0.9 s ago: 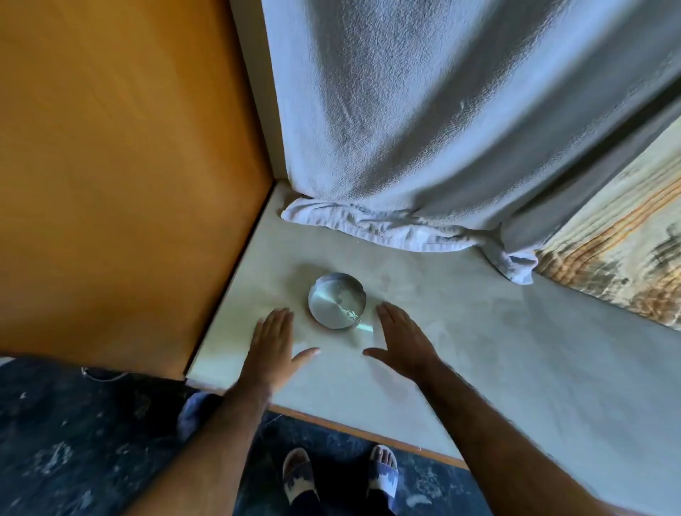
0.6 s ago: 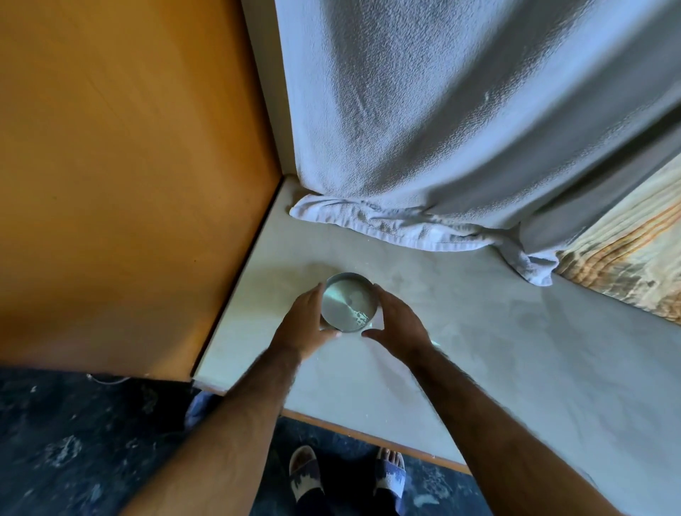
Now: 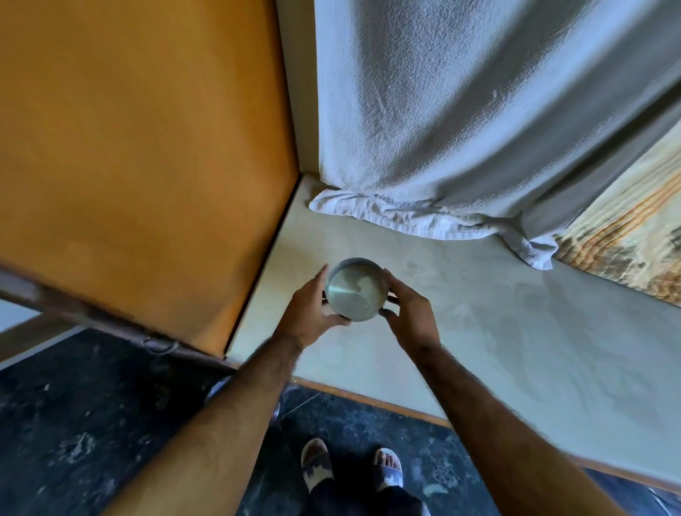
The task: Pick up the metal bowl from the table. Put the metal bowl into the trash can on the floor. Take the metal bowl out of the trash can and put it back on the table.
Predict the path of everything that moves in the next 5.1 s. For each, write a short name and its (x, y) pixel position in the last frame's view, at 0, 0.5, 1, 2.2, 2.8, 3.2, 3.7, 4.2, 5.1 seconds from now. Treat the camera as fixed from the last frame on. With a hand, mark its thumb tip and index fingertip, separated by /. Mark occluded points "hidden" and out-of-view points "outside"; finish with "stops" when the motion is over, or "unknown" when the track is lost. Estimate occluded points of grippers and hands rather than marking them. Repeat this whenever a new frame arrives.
round metal bowl: (355, 289) (303, 361) (165, 438) (216, 403) (215, 400) (221, 415) (212, 426) (189, 435) (296, 344)
left hand: (352, 323)/(328, 267) (291, 397)/(264, 340) (149, 466)/(124, 428) (205, 400)/(202, 413) (203, 405)/(201, 415) (209, 421)/(205, 417) (192, 448)/(191, 428) (165, 446)/(163, 437) (267, 351)/(264, 340)
right hand: (380, 312)/(381, 270) (339, 374)/(333, 329) (206, 441)/(197, 401) (231, 393)/(236, 398) (233, 395)/(237, 400) (239, 398)/(239, 409) (231, 421)/(228, 415) (215, 430)/(217, 418) (330, 348)/(332, 334)

